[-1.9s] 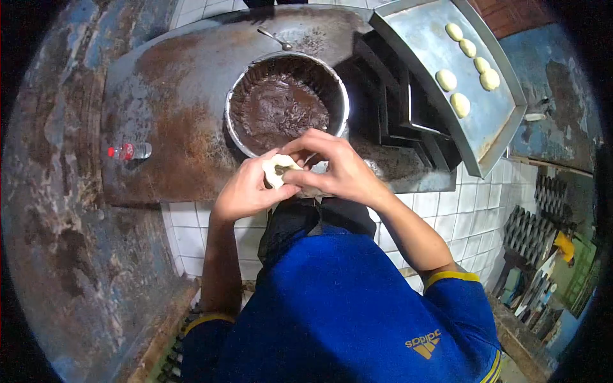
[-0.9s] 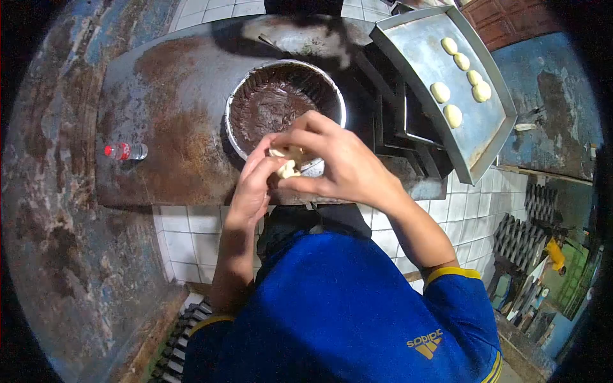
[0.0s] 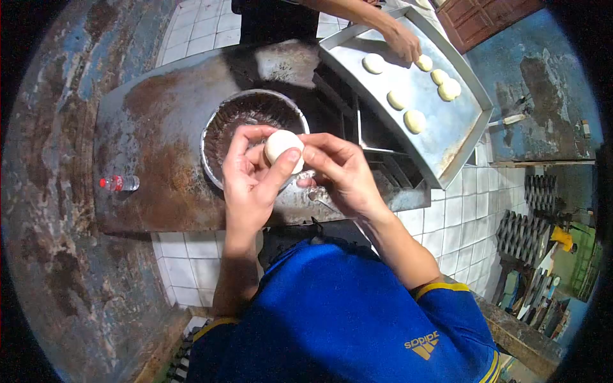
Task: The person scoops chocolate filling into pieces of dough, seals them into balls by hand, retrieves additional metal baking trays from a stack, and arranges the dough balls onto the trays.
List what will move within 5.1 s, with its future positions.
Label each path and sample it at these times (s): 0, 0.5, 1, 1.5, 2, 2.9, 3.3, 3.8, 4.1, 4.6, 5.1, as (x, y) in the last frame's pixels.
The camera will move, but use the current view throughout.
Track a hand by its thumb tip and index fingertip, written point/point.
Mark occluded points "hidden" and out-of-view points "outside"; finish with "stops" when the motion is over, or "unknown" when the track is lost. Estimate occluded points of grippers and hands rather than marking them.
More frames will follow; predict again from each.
pale dough ball: (284, 149) (421, 148) (449, 137) (444, 137) (431, 141) stops
pale dough ball: (414, 121) (414, 121) (414, 121) (414, 121) (414, 121) (410, 125) (309, 134) (252, 152) (268, 186) (191, 212) (185, 224)
metal spoon: (325, 201) (325, 201) (325, 201) (325, 201) (325, 201) (325, 201) (325, 201) (325, 201) (314, 199) (293, 194) (274, 168)
left hand: (296, 149)/(279, 131) (467, 154)/(445, 98) (464, 140)/(463, 107) (449, 130)/(443, 77) (412, 129)/(391, 90) (378, 111)/(387, 110) (252, 107)/(292, 120) (210, 122)/(232, 126) (283, 198)/(275, 167) (199, 215)/(183, 207) (196, 224)/(175, 217)
right hand: (304, 154)/(295, 146) (443, 156)/(420, 131) (477, 156)/(474, 120) (453, 143)/(450, 123) (447, 121)/(439, 111) (424, 128)/(414, 115) (293, 136)/(303, 126) (245, 112)/(240, 131) (265, 138)/(268, 143) (301, 201)/(298, 190) (277, 166)/(273, 163)

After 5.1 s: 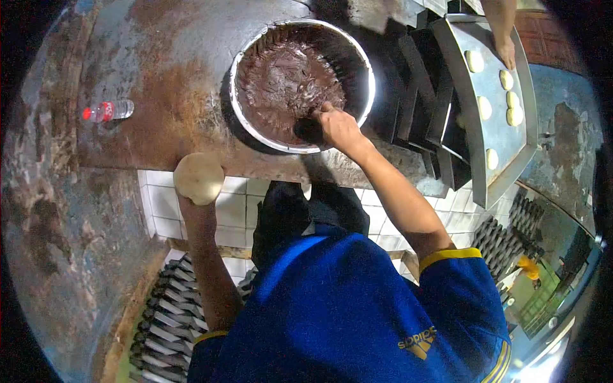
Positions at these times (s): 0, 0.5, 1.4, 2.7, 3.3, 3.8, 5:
pale dough ball: (198, 178) (200, 176) (242, 152) (332, 179) (337, 175) (363, 176) (537, 182)
metal spoon: (315, 119) (304, 130) (253, 151) hidden hidden hidden (535, 225)
left hand: (217, 182)/(185, 169) (225, 175)/(197, 161) (270, 152)/(256, 138) (351, 212)/(353, 176) (327, 192)/(340, 151) (372, 171)/(374, 151) (566, 211)/(565, 193)
right hand: (325, 120)/(320, 115) (320, 124)/(314, 121) (301, 167)/(271, 149) (356, 191)/(350, 171) (362, 209)/(364, 179) (379, 220)/(395, 168) (548, 204)/(541, 187)

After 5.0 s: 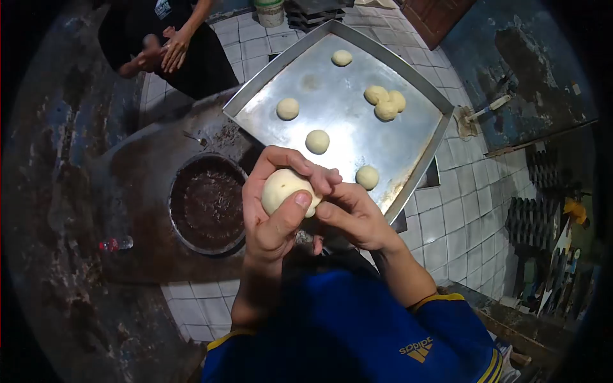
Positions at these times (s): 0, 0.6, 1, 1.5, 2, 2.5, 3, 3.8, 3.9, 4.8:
pale dough ball: (288, 193) (341, 196) (317, 183) (367, 172) (361, 146) (355, 124) (350, 106) stops
pale dough ball: (397, 101) (397, 101) (397, 101) (397, 101) (397, 101) (397, 101) (396, 99) (362, 155) (321, 167) (191, 239)
left hand: (305, 199)/(306, 173) (393, 199)/(382, 167) (363, 174)/(333, 143) (387, 166)/(368, 138) (344, 141)/(312, 111) (340, 137)/(314, 114) (401, 143)/(401, 124) (350, 127)/(357, 150) (287, 142)/(312, 161) (163, 224)/(177, 219)
right hand: (319, 204)/(295, 195) (363, 201)/(352, 173) (375, 219)/(367, 203) (373, 181)/(372, 151) (341, 118)/(342, 92) (335, 111)/(337, 86) (405, 110)/(396, 95) (359, 176)/(361, 156) (312, 190)/(317, 173) (153, 228)/(161, 237)

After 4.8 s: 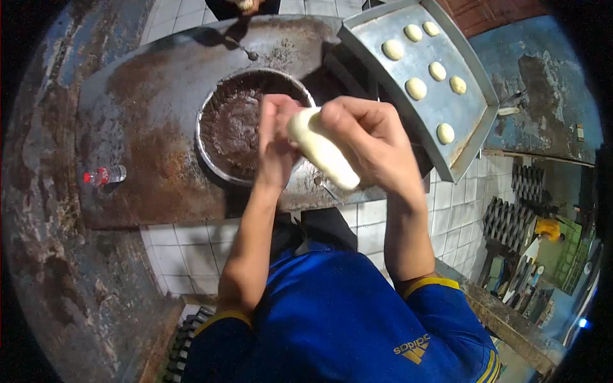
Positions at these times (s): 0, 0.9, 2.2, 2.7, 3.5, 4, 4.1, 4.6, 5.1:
pale dough ball: (321, 147) (205, 199) (204, 212) (209, 210) (221, 186) (287, 189) (285, 187) (279, 185) (279, 170)
metal spoon: (327, 188) (280, 149) (271, 154) (263, 166) (293, 183) hidden hidden hidden hidden
left hand: (295, 114)/(303, 116) (218, 203)/(198, 189) (218, 211)/(205, 203) (224, 211)/(214, 204) (234, 187)/(223, 178) (298, 205)/(291, 193) (294, 211)/(293, 193) (283, 178)/(291, 177) (291, 174)/(290, 157)
right hand: (324, 109)/(309, 130) (299, 151)/(291, 145) (283, 158)/(280, 153) (276, 164)/(269, 163) (304, 192)/(301, 185) (291, 221)/(284, 167) (291, 207)/(286, 171) (285, 205)/(278, 147) (301, 182)/(297, 135)

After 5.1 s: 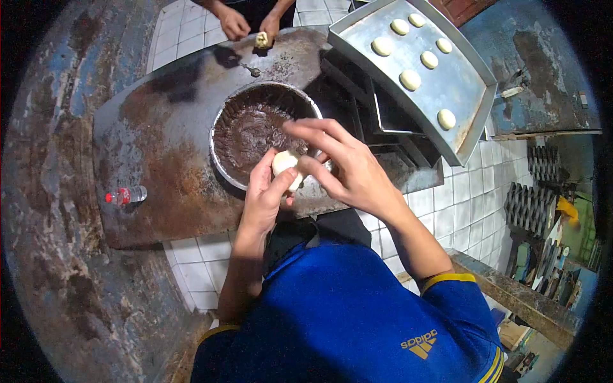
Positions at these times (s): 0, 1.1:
pale dough ball: (286, 169) (511, 125)
left hand: (295, 169)/(294, 155) (526, 140)/(522, 99)
right hand: (302, 172)/(294, 131) (507, 131)/(503, 102)

